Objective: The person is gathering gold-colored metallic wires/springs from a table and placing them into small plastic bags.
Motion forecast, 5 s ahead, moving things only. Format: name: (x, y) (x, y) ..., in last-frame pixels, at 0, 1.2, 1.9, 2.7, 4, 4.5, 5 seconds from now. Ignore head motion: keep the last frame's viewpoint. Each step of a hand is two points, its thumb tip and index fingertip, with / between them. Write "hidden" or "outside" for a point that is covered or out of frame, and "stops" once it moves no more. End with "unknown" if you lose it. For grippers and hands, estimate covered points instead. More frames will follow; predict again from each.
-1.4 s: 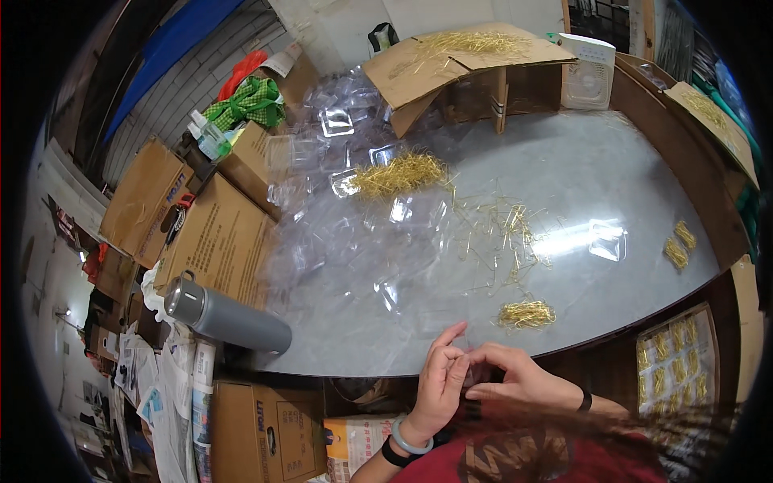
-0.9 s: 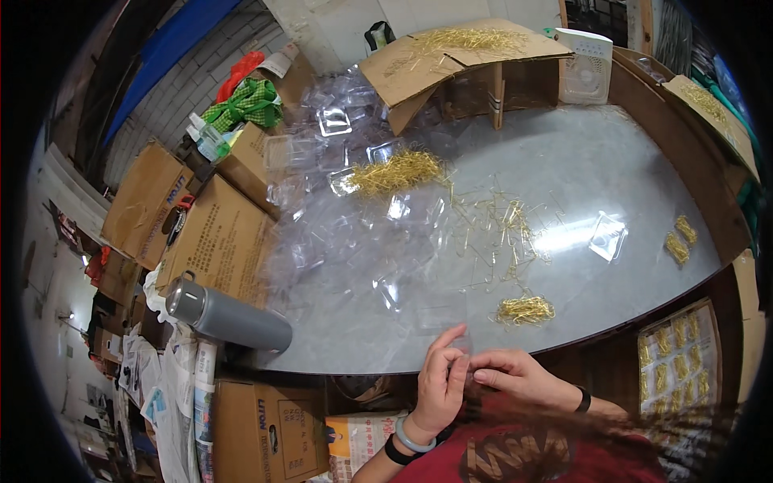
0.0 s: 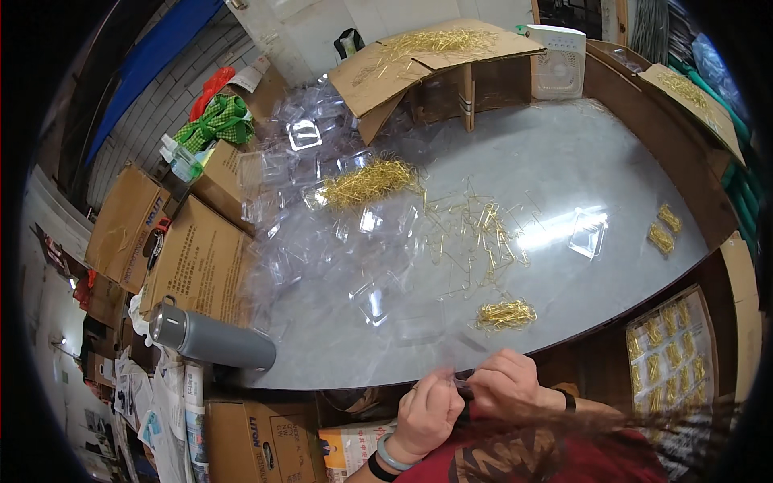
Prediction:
clear plastic blister tray: (459, 382) (458, 379) (460, 345) (478, 393) (494, 333) (489, 334) (498, 330)
bundle of gold wire pins: (506, 315) (506, 315) (502, 321) (486, 348) (494, 331) (489, 332) (498, 329)
left hand: (450, 385)/(447, 381) (456, 376)/(445, 344) (452, 330)/(448, 309) (466, 398)/(471, 377) (490, 356)/(468, 316) (494, 355)/(471, 310) (500, 350)/(486, 312)
right hand: (472, 384)/(471, 377) (478, 395)/(469, 379) (518, 334)/(501, 315) (503, 359)/(485, 341) (507, 347)/(497, 320) (500, 352)/(487, 331) (529, 339)/(525, 315)

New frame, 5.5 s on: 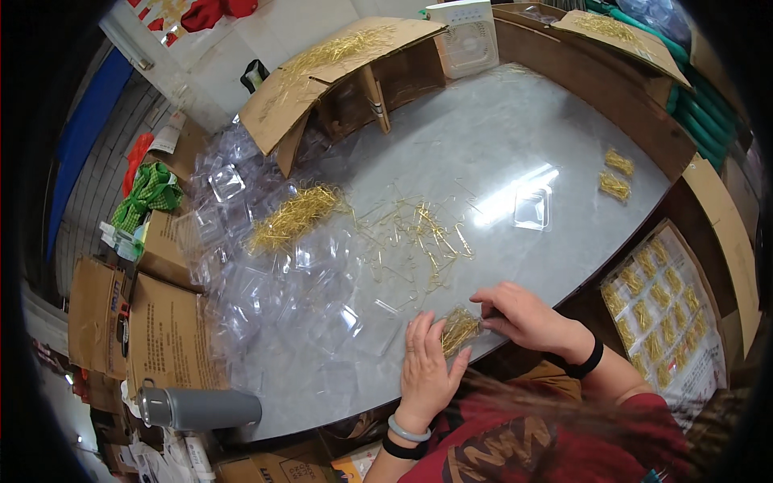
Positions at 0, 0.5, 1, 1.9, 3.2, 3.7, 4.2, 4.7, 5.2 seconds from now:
clear plastic blister tray: (459, 331) (452, 332) (449, 334) (433, 344) stops
bundle of gold wire pins: (459, 330) (451, 330) (448, 334) (430, 344) stops
left hand: (468, 349)/(441, 319) (467, 351)/(438, 317) (467, 351)/(437, 320) (466, 359)/(421, 322) (465, 356)/(420, 321) (464, 358)/(425, 321) (464, 358)/(425, 322) (462, 359)/(424, 322) (426, 367)/(408, 317)
right hand: (488, 322)/(475, 301) (475, 320)/(465, 298) (481, 333)/(472, 311) (456, 357)/(451, 335) (439, 350)/(438, 333) (456, 351)/(448, 338) (454, 343)/(449, 335) (442, 345)/(444, 333) (450, 365)/(432, 331)

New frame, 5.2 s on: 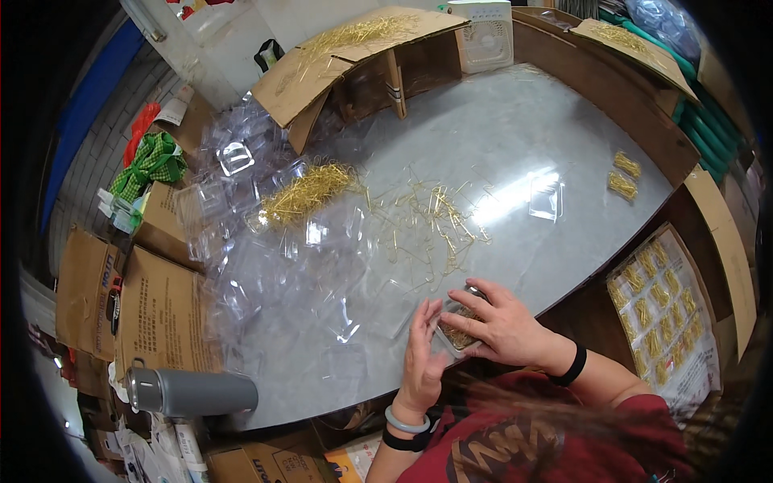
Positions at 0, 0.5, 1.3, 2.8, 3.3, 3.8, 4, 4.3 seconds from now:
clear plastic blister tray: (460, 325) (467, 316) (467, 326) (411, 307) stops
bundle of gold wire pins: (459, 326) (464, 320) (467, 326) (411, 307) stops
small bunch of loose gold wire pins: (442, 214) (442, 214) (442, 214) (468, 253) (471, 276) (492, 302) (482, 308) (471, 295)
left hand: (443, 350)/(423, 298) (430, 333)/(419, 299) (462, 328)/(450, 309) (476, 369)/(476, 354) (472, 327)/(443, 294) (494, 337)/(457, 287) (491, 332)/(462, 288) (486, 331)/(470, 298)
right hand: (463, 350)/(447, 314) (469, 342)/(451, 308) (479, 322)/(468, 301) (487, 290)/(475, 268) (503, 303)/(479, 289) (519, 310)/(512, 283) (500, 320)/(487, 295) (480, 308)/(470, 276)

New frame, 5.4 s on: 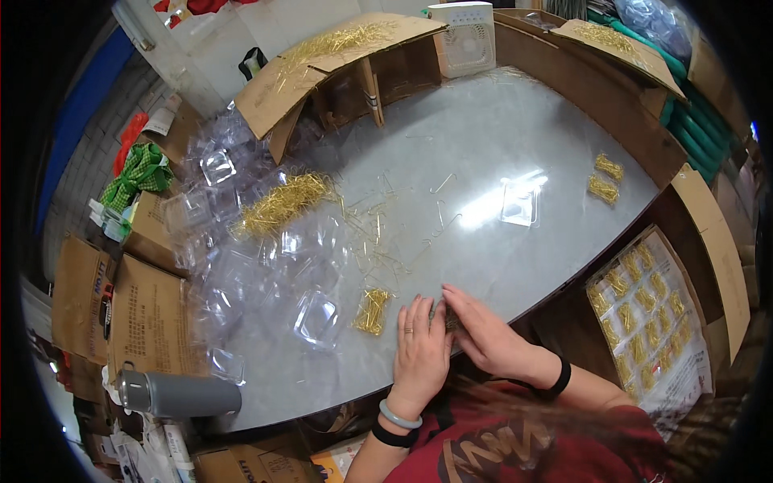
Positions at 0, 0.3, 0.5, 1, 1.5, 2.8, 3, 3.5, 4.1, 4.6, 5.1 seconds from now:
small bunch of loose gold wire pins: (449, 320) (446, 318) (447, 321) (439, 322) (431, 331) (453, 317) (448, 324) (441, 327) (435, 332) stops
left hand: (451, 333)/(440, 303) (450, 331)/(428, 297) (449, 333)/(428, 296) (444, 341)/(416, 296) (430, 342)/(413, 292) (443, 340)/(440, 304) (437, 341)/(434, 307) (438, 339)/(429, 305) (422, 361)/(411, 353) (428, 346)/(417, 342) (355, 325)/(367, 326)
right hand: (462, 333)/(447, 293) (468, 340)/(438, 294) (466, 321)/(447, 302) (460, 328)/(437, 301) (453, 335)/(431, 320) (468, 330)/(457, 295) (454, 342)/(440, 293) (456, 336)/(441, 314) stops

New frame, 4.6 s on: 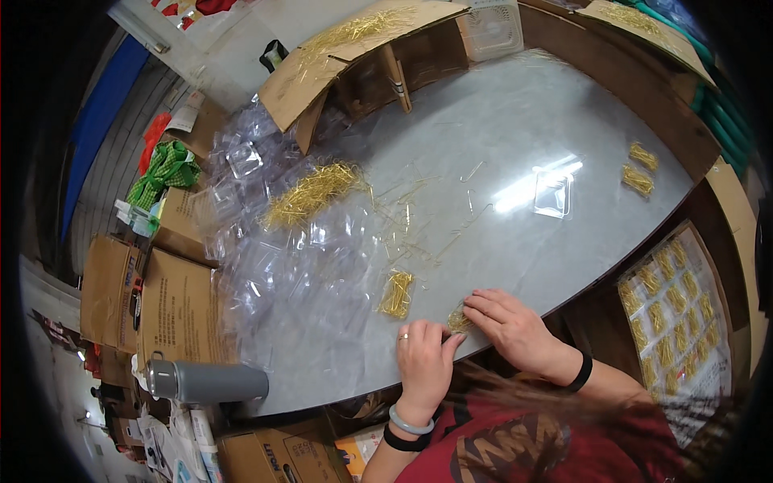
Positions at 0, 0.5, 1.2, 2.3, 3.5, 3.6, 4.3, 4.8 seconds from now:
clear plastic blister tray: (395, 293) (398, 294) (468, 386) (444, 340) (463, 321) (463, 320) (461, 325) (469, 318)
bundle of gold wire pins: (395, 293) (398, 293) (468, 386) (444, 340) (463, 321) (463, 320) (461, 325) (468, 317)
left hand: (455, 339)/(444, 334) (383, 315)/(395, 315) (444, 395)/(450, 400) (444, 356)/(421, 328) (473, 342)/(443, 305) (474, 342)/(445, 304) (473, 341)/(448, 297) (475, 338)/(455, 303)
right hand: (487, 329)/(470, 309) (492, 325)/(474, 308) (480, 333)/(461, 314) (472, 340)/(456, 326) (482, 319)/(469, 303) (483, 320)/(470, 304) (473, 313)/(461, 302) (486, 323)/(479, 293)

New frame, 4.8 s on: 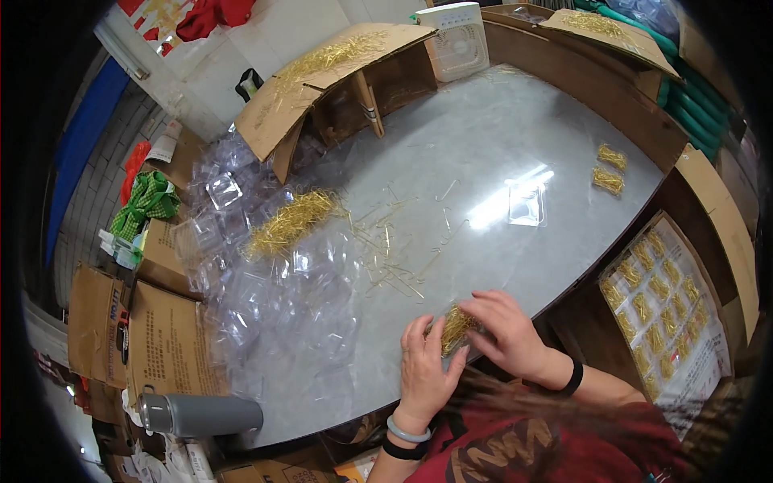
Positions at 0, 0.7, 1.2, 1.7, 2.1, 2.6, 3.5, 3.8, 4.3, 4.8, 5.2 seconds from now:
clear plastic blister tray: (457, 330) (463, 329) (464, 328) (465, 329) (462, 331) (457, 329) (448, 338) (454, 336) (451, 340) (458, 332) (468, 313)
bundle of gold wire pins: (455, 328) (461, 328) (462, 327) (464, 328) (461, 329) (455, 327) (446, 338) (452, 336) (448, 341) (458, 332) (468, 313)
left hand: (464, 349)/(441, 317) (471, 342)/(449, 313) (472, 344)/(449, 312) (474, 345)/(451, 312) (475, 345)/(449, 314) (473, 343)/(441, 315) (467, 348)/(431, 315) (469, 349)/(437, 316) (467, 349)/(436, 314) (469, 349)/(438, 313) (462, 342)/(420, 310)
right hand: (473, 333)/(464, 305) (485, 308)/(478, 294) (488, 310)/(481, 293) (483, 306)/(477, 296) (476, 343)/(469, 309) (476, 359)/(473, 320) (458, 334)/(448, 310) (462, 330)/(455, 309) (460, 328)/(447, 315) (483, 318)/(465, 301) (496, 306)/(494, 290)

